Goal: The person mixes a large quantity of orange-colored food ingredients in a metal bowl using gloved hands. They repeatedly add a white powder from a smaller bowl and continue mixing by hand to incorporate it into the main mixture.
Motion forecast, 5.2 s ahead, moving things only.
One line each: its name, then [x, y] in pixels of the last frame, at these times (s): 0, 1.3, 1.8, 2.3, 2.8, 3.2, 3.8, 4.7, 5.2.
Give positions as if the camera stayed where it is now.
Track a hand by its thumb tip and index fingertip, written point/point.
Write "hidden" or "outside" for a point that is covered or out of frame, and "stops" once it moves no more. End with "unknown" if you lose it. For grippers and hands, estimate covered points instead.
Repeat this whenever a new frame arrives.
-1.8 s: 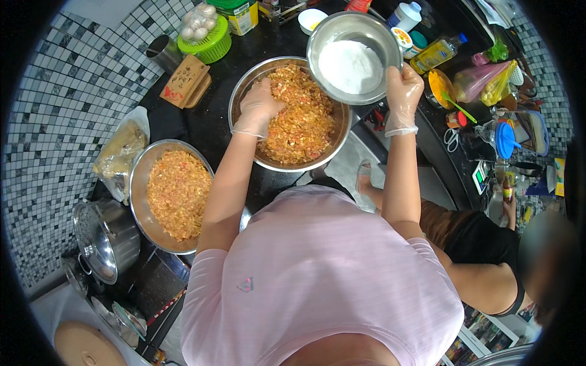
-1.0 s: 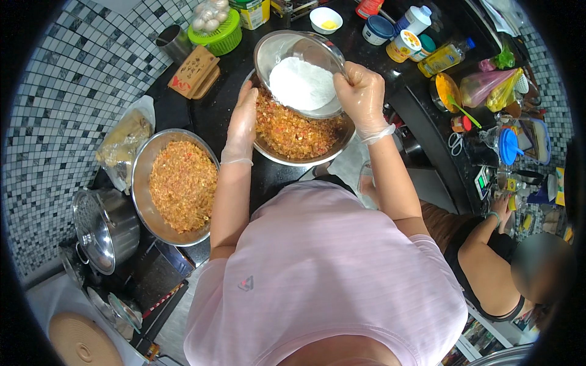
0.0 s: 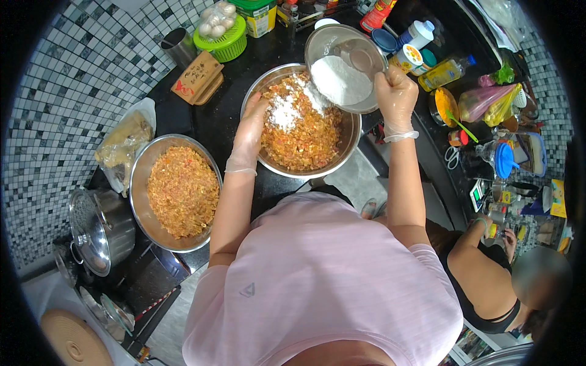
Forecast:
small steel bowl of white powder: [346, 69] [344, 86] [360, 70] [378, 83] [367, 86] stops
left hand: [265, 100]/[261, 94] [267, 101]/[261, 95] [301, 101]/[279, 78] [308, 107]/[295, 77] [315, 145]/[316, 107] [299, 124]/[315, 106] [306, 150]/[323, 122] [298, 106]/[273, 90] [305, 108]/[305, 97]
right hand: [382, 74]/[388, 84] [382, 95]/[390, 105] [394, 79]/[391, 77] [397, 104]/[398, 105] [376, 106]/[370, 117] [350, 121]/[353, 135] [352, 121]/[355, 133] [348, 123]/[349, 133] [347, 123]/[348, 133]

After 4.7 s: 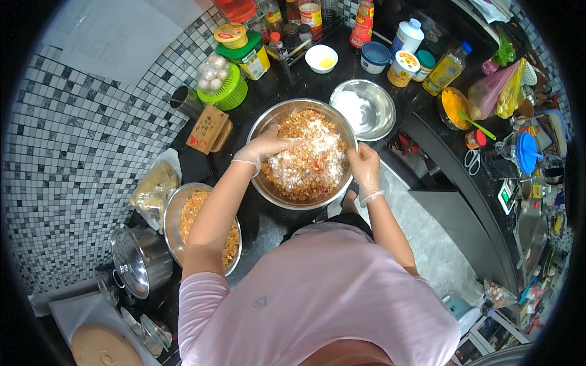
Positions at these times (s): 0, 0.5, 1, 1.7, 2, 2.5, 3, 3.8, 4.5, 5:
left hand: [299, 143]/[279, 129] [306, 144]/[308, 131] [320, 172]/[322, 131] [302, 150]/[298, 119] [319, 183]/[317, 141] [303, 163]/[316, 137] [305, 163]/[308, 126] [302, 160]/[313, 135] [294, 148]/[288, 119] [301, 153]/[298, 134]

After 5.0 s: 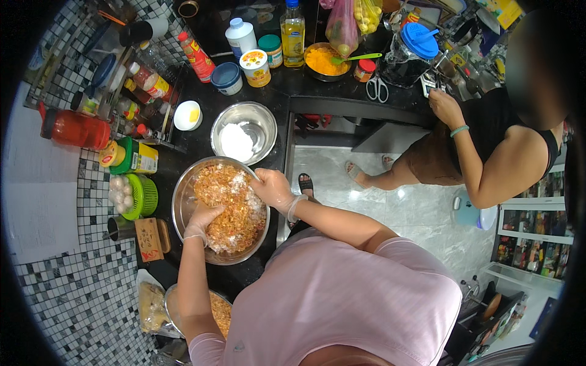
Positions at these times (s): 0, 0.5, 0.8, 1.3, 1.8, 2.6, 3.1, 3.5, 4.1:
left hand: [226, 206]/[215, 191] [232, 212]/[212, 188] [254, 230]/[232, 196] [232, 212]/[221, 186] [248, 238]/[220, 198] [225, 213]/[208, 189] [244, 238]/[220, 203] [227, 220]/[217, 198] [238, 213]/[211, 186]
right hand: [253, 181]/[257, 184] [260, 175]/[266, 177] [261, 176]/[270, 180] [263, 172]/[273, 176] [264, 171]/[273, 175] [262, 171]/[271, 175] stops

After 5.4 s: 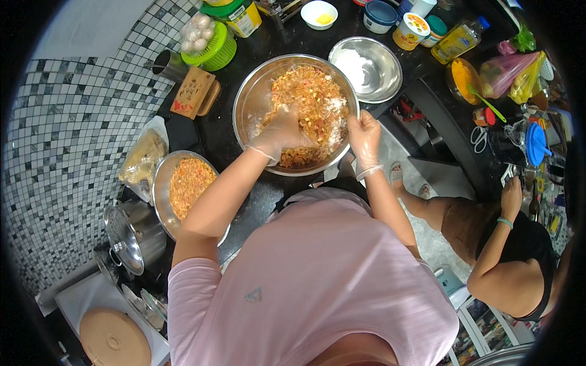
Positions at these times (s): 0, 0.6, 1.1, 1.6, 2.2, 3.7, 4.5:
left hand: [313, 144]/[294, 106] [283, 119]/[280, 90] [278, 143]/[281, 106] [300, 120]/[292, 80] [274, 100]/[294, 109] [292, 83]/[300, 102] [328, 115]/[310, 82]

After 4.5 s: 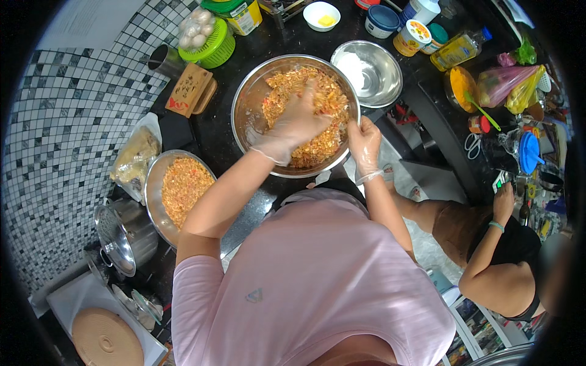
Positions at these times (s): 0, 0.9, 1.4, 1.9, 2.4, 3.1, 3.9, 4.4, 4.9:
small steel bowl of white powder: [366, 74] [370, 71] [398, 61] [347, 62] [295, 108] [303, 58] [300, 110] [367, 57] [387, 73]
left hand: [328, 118]/[311, 84] [288, 122]/[287, 107] [259, 98]/[259, 87] [262, 95]/[256, 87] [260, 96]/[256, 87] [259, 95]/[257, 86] [258, 94]/[256, 85] [281, 87]/[270, 81] [282, 89]/[270, 86]
right hand: [353, 123]/[352, 131] [390, 96]/[386, 115] [431, 76]/[427, 77] [393, 66]/[405, 78] [341, 101]/[355, 108] [334, 50]/[348, 55] [349, 104]/[365, 114] [411, 68]/[406, 65] [410, 94]/[411, 96]

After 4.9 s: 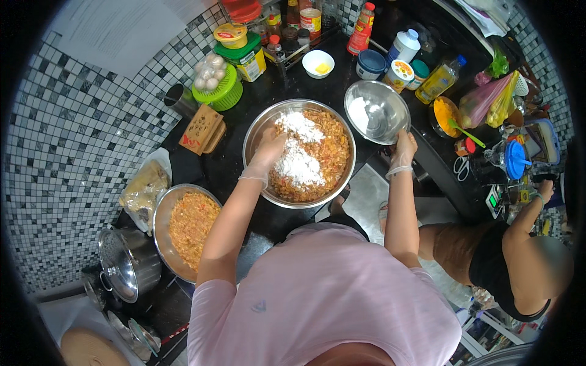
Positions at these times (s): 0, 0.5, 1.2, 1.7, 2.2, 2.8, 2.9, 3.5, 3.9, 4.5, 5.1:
small steel bowl of white powder: [377, 113] [366, 118] stops
left hand: [285, 132]/[274, 130] [287, 126]/[281, 150] [304, 152]/[298, 142] [297, 171]/[291, 153] [293, 166]/[286, 132] [283, 161]/[285, 141] [289, 157]/[286, 142] [284, 175]/[278, 159] [283, 158]/[277, 157] [294, 178]/[287, 166] [306, 161]/[299, 144]
right hand: [399, 129]/[400, 131] [379, 139]/[372, 151] [350, 157]/[350, 174] [349, 158]/[349, 175] [347, 159]/[346, 173] [347, 161]/[348, 177] [347, 162]/[347, 178] [346, 162]/[349, 177] stops

